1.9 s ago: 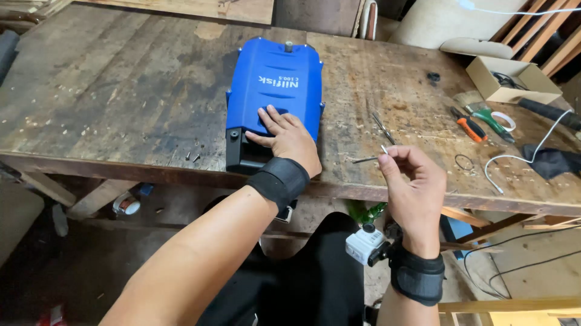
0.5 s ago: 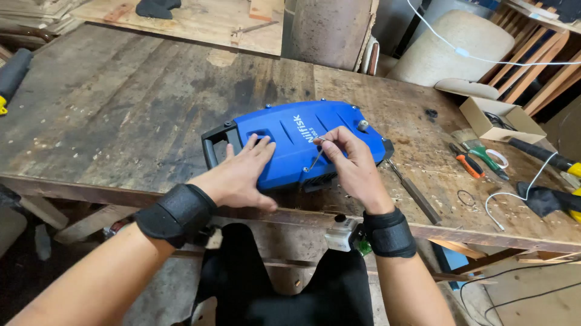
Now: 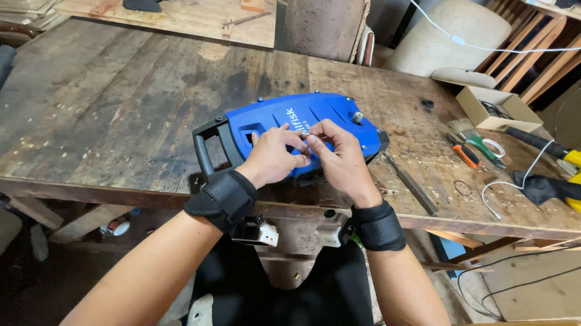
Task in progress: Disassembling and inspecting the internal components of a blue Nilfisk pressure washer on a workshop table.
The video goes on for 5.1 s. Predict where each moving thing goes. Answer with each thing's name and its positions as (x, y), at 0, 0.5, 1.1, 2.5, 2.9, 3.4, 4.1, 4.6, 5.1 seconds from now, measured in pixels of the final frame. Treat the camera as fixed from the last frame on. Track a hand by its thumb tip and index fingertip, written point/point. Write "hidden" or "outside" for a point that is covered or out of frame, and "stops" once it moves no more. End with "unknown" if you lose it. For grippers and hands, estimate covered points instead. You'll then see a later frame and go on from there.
left hand: (308, 163)/(309, 155) (305, 162)/(306, 156) (303, 167)/(303, 159) stops
right hand: (309, 138)/(311, 140) (310, 141)/(309, 140) (310, 148)/(308, 146) (318, 149)/(311, 143) (315, 145)/(308, 136) (303, 139)/(314, 138) (312, 140)/(305, 133) (301, 142)/(306, 141) (316, 133)/(307, 142)

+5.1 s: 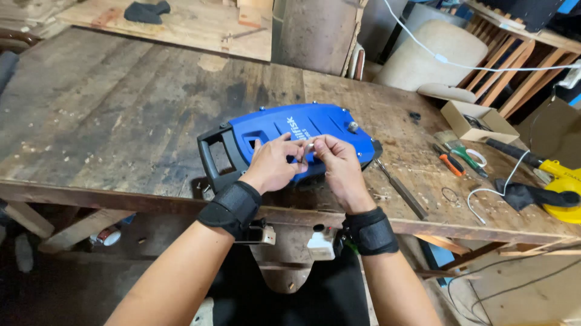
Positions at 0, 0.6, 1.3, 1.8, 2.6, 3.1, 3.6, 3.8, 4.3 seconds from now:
left hand: (304, 170)/(299, 167) (307, 172)/(303, 163) (305, 168)/(304, 156) (301, 167)/(300, 156) (304, 172)/(298, 167) (304, 169)/(302, 160) (303, 171)/(308, 148) (302, 169)/(301, 161) (305, 170)/(303, 164)
right hand: (315, 141)/(307, 149) (304, 151)/(297, 147) (320, 147)/(314, 135) (298, 145)/(292, 140) (299, 148)/(291, 149) (311, 140)/(305, 128) (305, 140)/(307, 138) (306, 141)/(304, 132) (302, 147)/(292, 151)

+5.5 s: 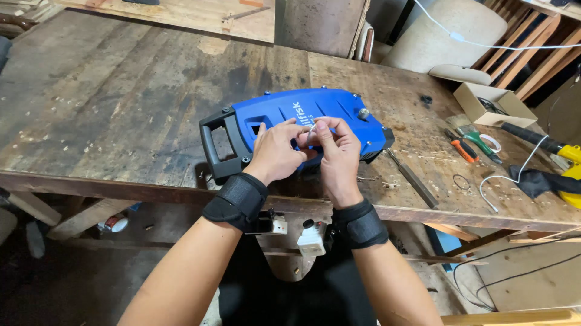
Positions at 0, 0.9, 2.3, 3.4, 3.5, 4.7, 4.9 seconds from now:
left hand: (312, 157)/(313, 134) (313, 151)/(308, 147) (312, 150)/(312, 143) (311, 151)/(306, 148) (313, 150)/(308, 145) (315, 151)/(302, 150) (309, 149)/(299, 150)
right hand: (320, 123)/(315, 123) (308, 130)/(302, 129) (324, 129)/(307, 121) (310, 130)/(305, 130) (313, 130)/(305, 125) (309, 128)/(298, 128) (306, 126)/(299, 121)

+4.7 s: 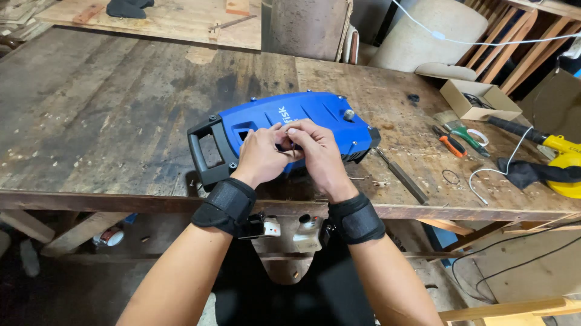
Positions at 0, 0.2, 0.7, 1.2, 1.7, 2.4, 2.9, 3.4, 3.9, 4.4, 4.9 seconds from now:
small silver screw: hidden hidden hidden hidden hidden hidden hidden hidden hidden (110, 189) (142, 185)
left hand: (300, 153)/(288, 154) (295, 152)/(286, 153) (300, 155)/(298, 141) (291, 149)/(282, 150) (301, 153)/(292, 148) (298, 153)/(288, 148) (293, 150)/(283, 156) (290, 157)/(283, 155) (230, 138)/(220, 131) (112, 193)/(107, 195) (141, 188)/(136, 190)
right hand: (292, 131)/(282, 132) (289, 129)/(283, 125) (304, 122)/(285, 128) (283, 130)/(274, 128) (295, 130)/(285, 126) (287, 128)/(278, 137) (298, 140)/(292, 148) (310, 162)/(309, 162) (355, 222)/(356, 209) (360, 219)/(358, 209) (360, 218)/(358, 208)

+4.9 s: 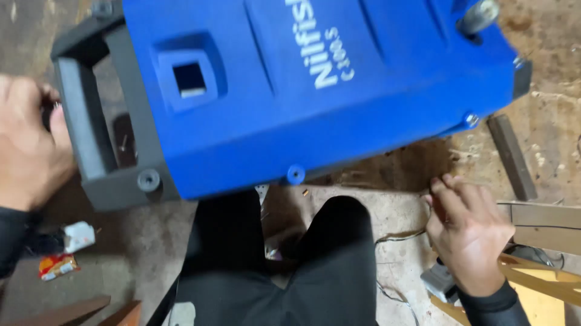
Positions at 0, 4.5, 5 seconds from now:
left hand: (56, 111)/(45, 117) (85, 23)/(78, 17) (86, 36)/(78, 29)

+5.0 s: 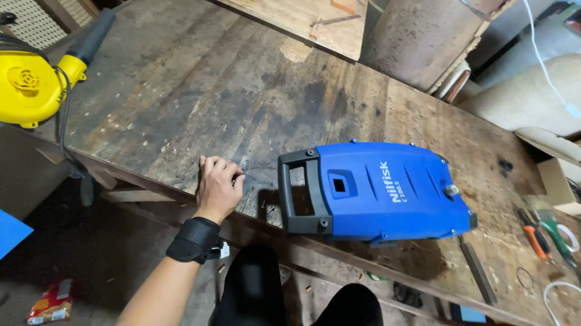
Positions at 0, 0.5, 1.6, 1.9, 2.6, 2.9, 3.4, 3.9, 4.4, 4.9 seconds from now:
blue Nilfisk pressure washer: (379, 192) (379, 192) (412, 187) (419, 184) (429, 175) (427, 175) (437, 179) (447, 181) (456, 184) (464, 183)
L-shaped hex key: hidden (472, 287) (497, 263) (503, 258) outside outside outside (574, 264) outside (579, 300)
left hand: (244, 178)/(240, 173) (243, 211)/(237, 210) (443, 254)/(444, 189) (438, 243)/(446, 185) (455, 244)/(486, 183) (456, 249)/(484, 190) (449, 248)/(469, 194) (440, 244)/(465, 198) (450, 261)/(476, 201) (520, 300)/(554, 251)

